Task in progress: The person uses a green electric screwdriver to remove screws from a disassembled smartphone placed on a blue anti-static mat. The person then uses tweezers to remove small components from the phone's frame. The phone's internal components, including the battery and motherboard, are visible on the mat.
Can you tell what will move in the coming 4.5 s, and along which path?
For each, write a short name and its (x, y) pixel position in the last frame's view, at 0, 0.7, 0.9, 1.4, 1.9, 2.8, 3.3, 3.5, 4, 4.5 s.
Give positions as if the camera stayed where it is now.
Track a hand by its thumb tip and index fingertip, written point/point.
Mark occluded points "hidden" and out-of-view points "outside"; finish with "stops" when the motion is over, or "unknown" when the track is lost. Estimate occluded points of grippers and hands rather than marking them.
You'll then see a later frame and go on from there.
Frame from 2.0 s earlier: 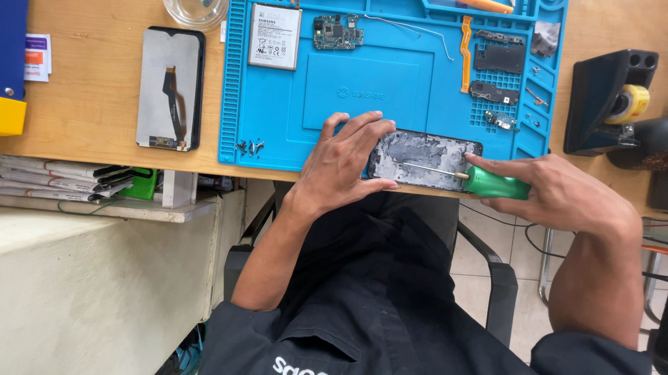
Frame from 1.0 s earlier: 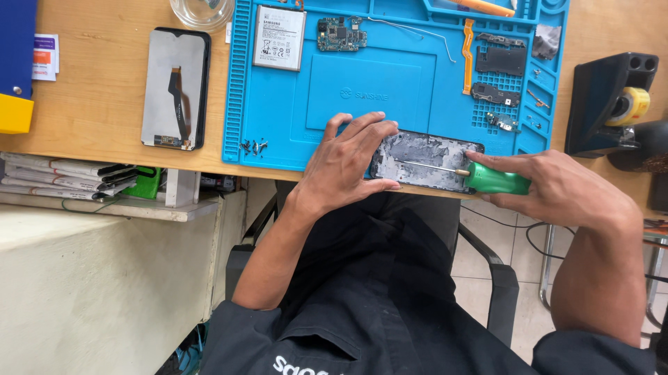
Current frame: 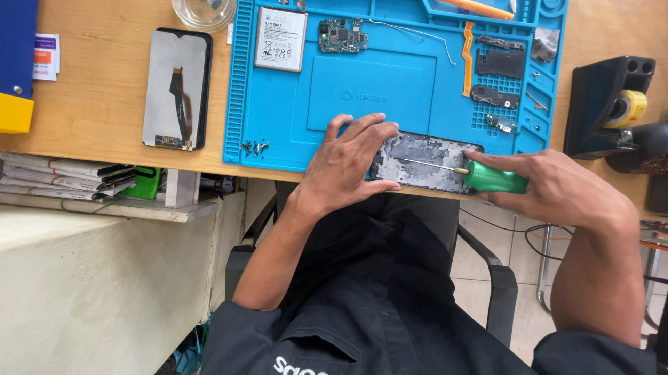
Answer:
green electric screwdriver: (487, 177) (482, 177) (481, 176) (481, 174) (480, 175) (426, 256) (413, 256) stops
left hand: (400, 188)/(396, 131) (400, 189)/(396, 133) (398, 188)/(396, 133) (398, 188)/(396, 132) (399, 189)/(395, 133) (387, 187)/(383, 155) (387, 185)/(380, 164) stops
right hand: (486, 197)/(469, 151) (480, 199)/(460, 149) (479, 197)/(460, 147) (477, 198)/(460, 148) (476, 197)/(458, 145) (434, 243)/(392, 237) (418, 244)/(381, 236) stops

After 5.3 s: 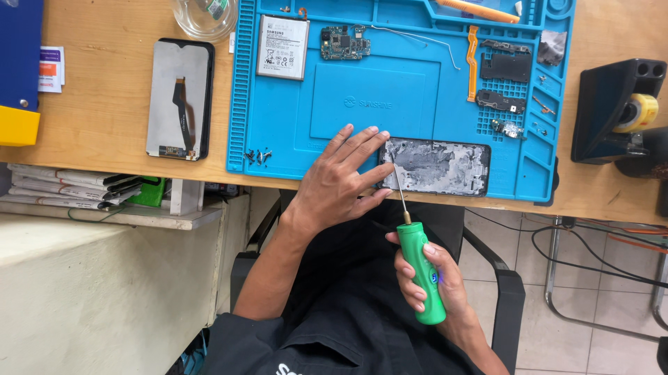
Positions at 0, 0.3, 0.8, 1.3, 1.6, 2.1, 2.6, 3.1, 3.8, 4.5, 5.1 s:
right hand: (423, 247)/(387, 237) (426, 247)/(392, 236) (423, 245)/(392, 234) (423, 242)/(391, 231) (424, 242)/(391, 231) (425, 240)/(392, 228) (426, 238)/(392, 227) (427, 237)/(392, 227) (427, 237)/(394, 228) (423, 236)/(392, 224) (422, 233)/(392, 223)

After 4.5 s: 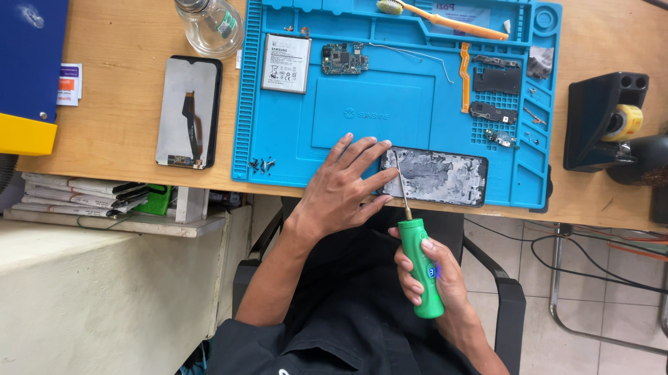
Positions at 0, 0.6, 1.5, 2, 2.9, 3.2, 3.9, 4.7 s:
left hand: (388, 196)/(396, 172) (390, 196)/(395, 172) (391, 190)/(383, 149) (395, 200)/(386, 144) (398, 196)/(392, 135) (397, 197)/(392, 134) (394, 198)/(391, 130) (397, 200)/(398, 133)
right hand: (422, 241)/(391, 231) (420, 239)/(391, 230) (430, 252)/(398, 236) (418, 232)/(388, 224) (416, 231)/(387, 221) (416, 230)/(388, 221) (411, 232)/(383, 223) (409, 235)/(381, 227)

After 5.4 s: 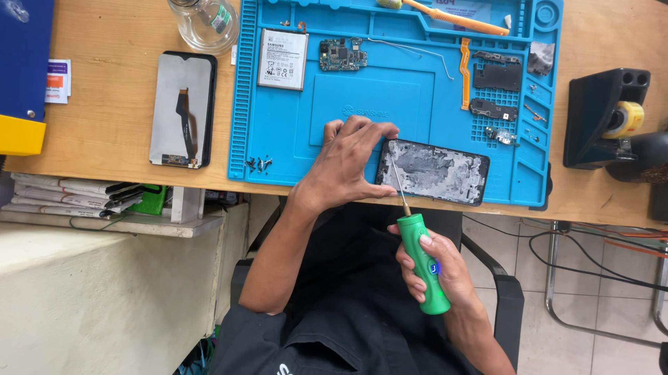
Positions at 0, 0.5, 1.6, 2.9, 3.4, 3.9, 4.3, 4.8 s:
black smartphone frame with grey residue: (432, 172) (433, 172) (432, 172) (431, 170) (431, 170) (431, 170) (429, 168) (409, 167)
green electric screwdriver: (420, 251) (419, 253) (425, 253) (436, 221) (446, 222) (494, 187) (501, 162) (463, 185)
left hand: (398, 198)/(395, 138) (396, 199)/(395, 139) (401, 194)/(398, 133) (353, 141)/(350, 147) (257, 162)/(256, 157) (379, 198)/(358, 139) (405, 199)/(397, 125) (413, 185)/(403, 121)
right hand: (419, 238)/(391, 229) (416, 240)/(389, 231) (430, 243)/(396, 232) (422, 213)/(440, 160) (436, 217)/(445, 168) (494, 210)/(478, 151) (499, 181)/(476, 127) (458, 182)/(449, 137)

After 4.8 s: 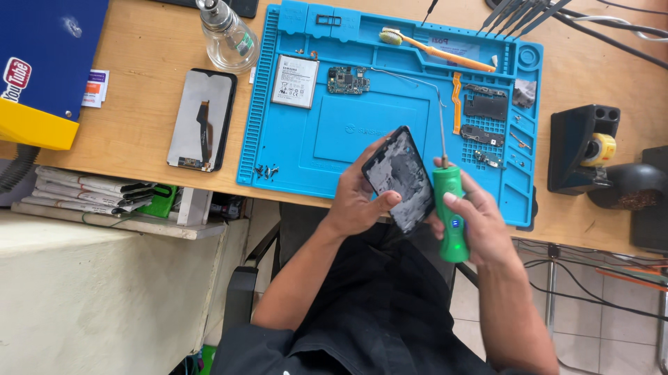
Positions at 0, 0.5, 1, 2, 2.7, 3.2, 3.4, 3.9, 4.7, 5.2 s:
black smartphone frame with grey residue: (400, 180) (372, 200) stops
green electric screwdriver: (450, 201) (425, 249) (415, 247) (415, 244) (414, 243) (413, 242) stops
left hand: (402, 194)/(395, 138) (359, 170)/(385, 136) (361, 167)/(390, 144) (358, 166)/(390, 145) stops
right hand: (445, 197)/(438, 158) (416, 251)/(420, 204) (406, 246)/(419, 202) (408, 244)/(420, 201) stops

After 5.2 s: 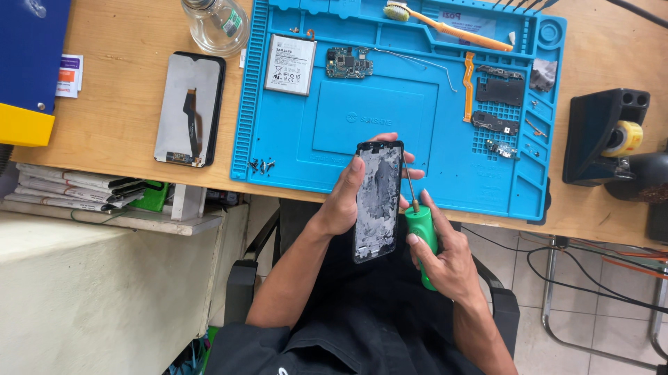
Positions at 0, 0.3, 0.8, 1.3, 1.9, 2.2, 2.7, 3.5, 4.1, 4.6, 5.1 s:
black smartphone frame with grey residue: (378, 201) (377, 201) (374, 201) (376, 202) (377, 204) (375, 204) (371, 207) (371, 214) stops
green electric screwdriver: (423, 237) (422, 237) (470, 183) (433, 152) stops
thin metal tweezers: hidden hidden hidden hidden hidden outside (463, 212) (451, 217) (456, 218) (463, 211) (430, 228)
left hand: (360, 161)/(397, 135) (358, 161)/(397, 135) (351, 155)/(392, 134) (355, 155)/(393, 136) (355, 156)/(394, 137) (355, 156)/(396, 137) (355, 156)/(403, 143) (366, 164)/(415, 153) (366, 162)/(412, 153) (363, 159)/(412, 154) (364, 164)/(407, 155)
right hand: (414, 238)/(421, 195) (414, 238)/(421, 195) (454, 192)/(486, 163) (422, 140)/(440, 102) outside outside (435, 199)/(453, 192) (421, 191)/(432, 190) (425, 185)/(433, 192) (435, 184)/(439, 193) (410, 190)/(415, 199)

